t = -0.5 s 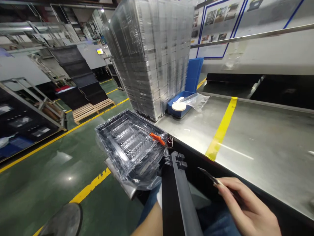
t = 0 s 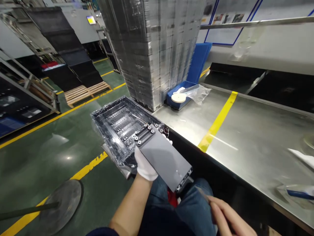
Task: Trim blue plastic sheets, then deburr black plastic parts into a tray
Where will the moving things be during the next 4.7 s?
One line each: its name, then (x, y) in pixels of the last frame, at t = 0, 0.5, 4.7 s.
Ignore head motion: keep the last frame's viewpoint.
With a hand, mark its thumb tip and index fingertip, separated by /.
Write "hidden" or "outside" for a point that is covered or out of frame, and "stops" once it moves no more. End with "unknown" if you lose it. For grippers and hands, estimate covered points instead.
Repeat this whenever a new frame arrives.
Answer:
black plastic part: (163, 156) hidden (121, 137)
slim metal utility knife: (198, 180) (191, 188) hidden

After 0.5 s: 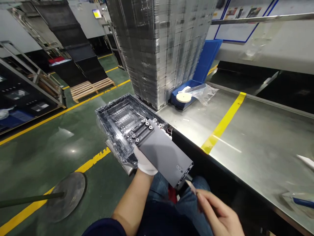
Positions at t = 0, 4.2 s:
right hand: (194, 198)/(188, 199) (133, 121)/(130, 111)

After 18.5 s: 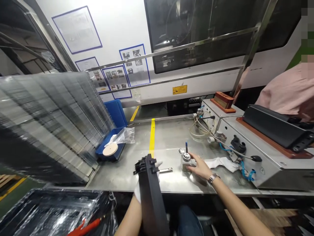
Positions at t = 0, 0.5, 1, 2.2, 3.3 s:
black plastic part: (151, 195) (159, 183) (165, 173) outside outside
blue marker pen: (186, 148) (186, 148) (186, 148) outside outside
right hand: (187, 167)/(185, 154) (187, 167)/(186, 157) (184, 166)/(194, 158) outside outside

